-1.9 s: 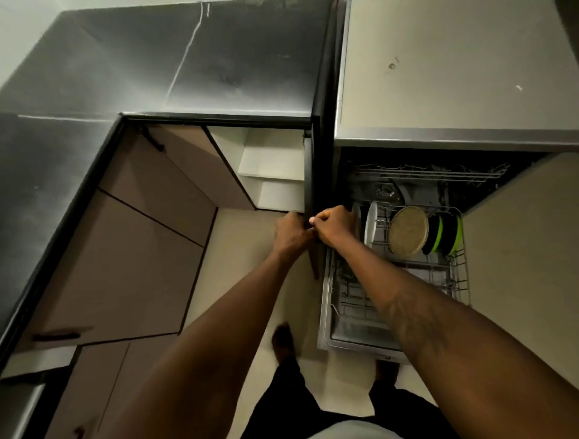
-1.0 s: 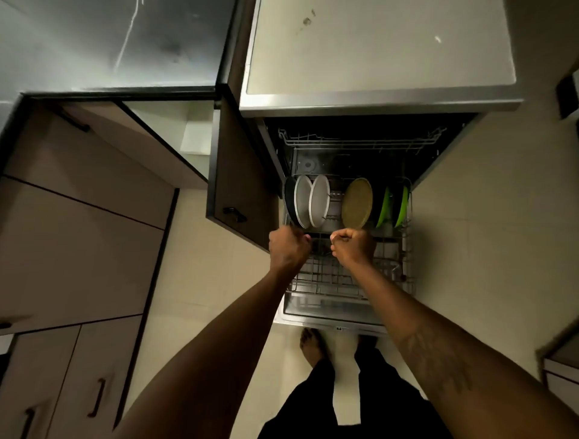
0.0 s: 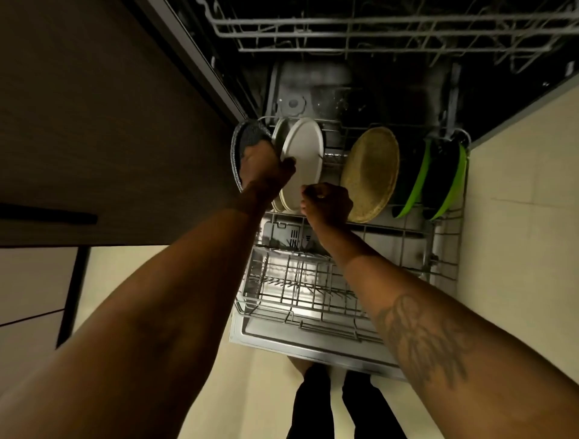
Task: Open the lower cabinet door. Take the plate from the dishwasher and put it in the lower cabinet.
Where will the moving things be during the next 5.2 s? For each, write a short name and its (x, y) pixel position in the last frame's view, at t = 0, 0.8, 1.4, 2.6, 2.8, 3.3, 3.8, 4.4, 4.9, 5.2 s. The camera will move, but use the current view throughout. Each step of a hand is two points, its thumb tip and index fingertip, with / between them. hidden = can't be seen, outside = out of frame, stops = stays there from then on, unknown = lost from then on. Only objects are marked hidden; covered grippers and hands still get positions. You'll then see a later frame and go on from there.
white plate: (302, 164) (264, 167) (241, 158) hidden hidden hidden outside outside (72, 69) (78, 62)
white plate: (280, 145) (239, 121) hidden hidden hidden hidden hidden hidden hidden (61, 69)
left hand: (295, 158)/(274, 150) (246, 161)/(238, 146) outside/(25, 140) unknown
right hand: (302, 186)/(300, 186) (314, 183)/(311, 190) outside/(413, 63) unknown

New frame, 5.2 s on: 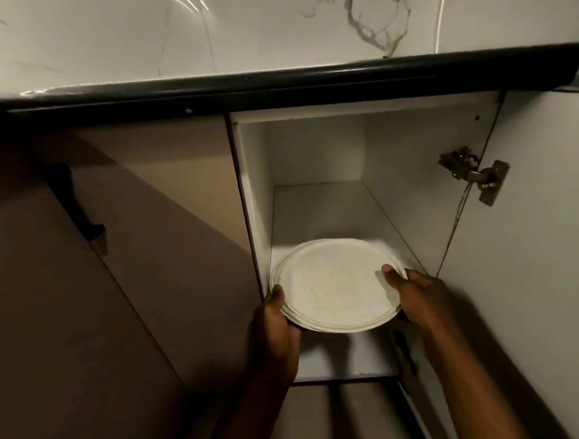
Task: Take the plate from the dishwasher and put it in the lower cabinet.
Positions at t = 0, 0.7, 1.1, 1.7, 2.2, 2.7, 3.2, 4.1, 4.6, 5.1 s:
white plate: (339, 283) (376, 262) (387, 228) (366, 259) (363, 253) (362, 236) (350, 211) (341, 194) stops
white plate: (337, 290) (296, 258) (311, 224) (303, 260) (308, 261) (306, 240) (302, 215) (299, 198) (300, 197) (306, 196)
left hand: (281, 291)/(292, 283) (289, 272)/(286, 253) (288, 260)/(295, 220) (299, 307)/(325, 269) (316, 292)/(315, 259) (325, 263)/(320, 240) (319, 234)/(310, 222) (319, 214)/(307, 201) (319, 215)/(308, 202) (320, 204)/(310, 191)
right hand: (385, 271)/(384, 278) (420, 262)/(422, 257) (416, 246)/(426, 229) (377, 284)/(358, 263) (369, 292)/(352, 262) (345, 261)/(346, 243) (333, 234)/(330, 217) (328, 212)/(327, 194) (327, 210)/(330, 193) (332, 213)/(344, 195)

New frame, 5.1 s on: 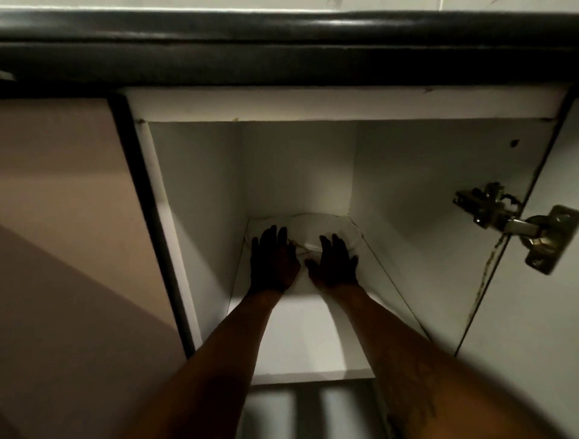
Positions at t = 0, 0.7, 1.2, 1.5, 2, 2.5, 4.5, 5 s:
left hand: (294, 245)/(282, 227) (298, 339)/(285, 304) unknown
right hand: (307, 257)/(323, 234) (305, 335)/(317, 319) unknown

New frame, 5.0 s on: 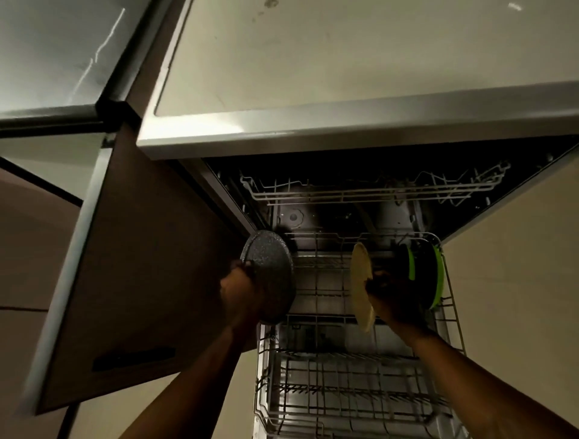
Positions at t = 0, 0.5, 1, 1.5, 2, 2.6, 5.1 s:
dark speckled plate: (270, 275) (296, 288) (297, 334) (312, 387) hidden hidden (124, 150)
tan speckled plate: (363, 286) (329, 265) (328, 276) (320, 302) (289, 355) outside (172, 171)
left hand: (255, 273)/(246, 271) (264, 262)/(278, 278) (265, 260)/(289, 272) (281, 314)/(277, 295) (232, 382)/(237, 356) outside (116, 169)/(129, 164)
right hand: (371, 285)/(375, 292) (332, 302)/(328, 289) (299, 330)/(299, 317) (347, 300)/(345, 285) (320, 327)/(325, 326) outside (169, 166)/(176, 167)

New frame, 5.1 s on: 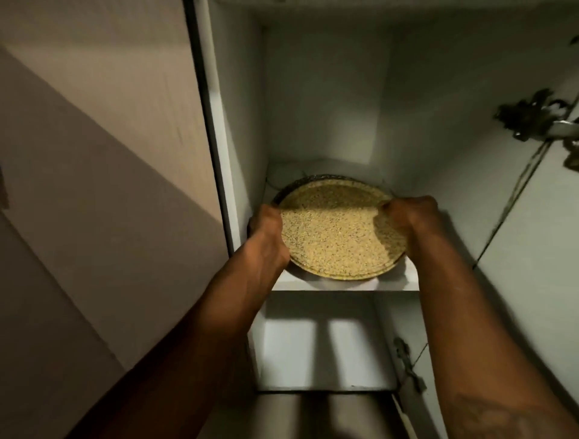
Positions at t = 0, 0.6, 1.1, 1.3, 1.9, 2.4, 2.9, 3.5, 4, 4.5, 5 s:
dark speckled plate: (303, 183) (305, 199) (310, 182) (333, 179) (311, 232) (307, 227) (303, 227) (305, 225) (304, 224) (306, 222) (302, 216)
tan speckled plate: (340, 229) (349, 239) (417, 173) (412, 159) (376, 219) (371, 221) (369, 223) (370, 221) (371, 222) (373, 220) (372, 212)
left hand: (273, 213)/(290, 209) (282, 228)/(290, 219) (279, 173)/(279, 167) (302, 194)/(317, 160) (344, 271)/(335, 237) (344, 266)/(326, 227) (340, 258)/(321, 228) (338, 254)/(319, 225) (338, 255)/(318, 228) (342, 250)/(325, 227) (322, 252)/(307, 231)
right hand: (381, 207)/(386, 211) (396, 227)/(405, 223) (485, 178)/(497, 151) (465, 192)/(475, 144) (379, 257)/(360, 227) (373, 254)/(357, 229) (357, 251)/(355, 232) (359, 252)/(359, 234) (358, 253)/(360, 233) (357, 249)/(361, 231) (376, 261)/(373, 247)

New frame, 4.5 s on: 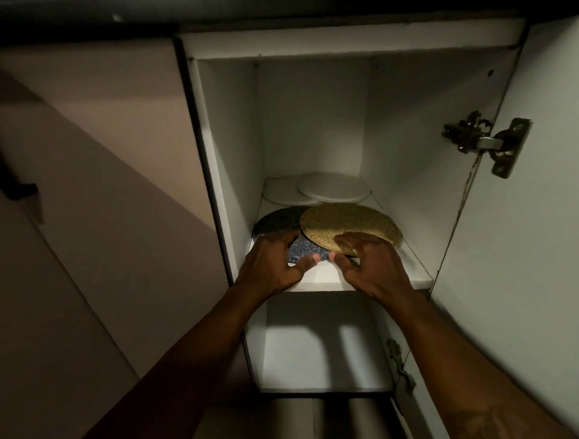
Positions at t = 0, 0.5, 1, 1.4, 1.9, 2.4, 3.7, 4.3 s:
left hand: (319, 254)/(305, 235) (301, 256)/(289, 239) (292, 304)/(287, 285) outside unknown
right hand: (334, 253)/(339, 238) (347, 261)/(345, 250) (350, 288)/(340, 271) outside unknown

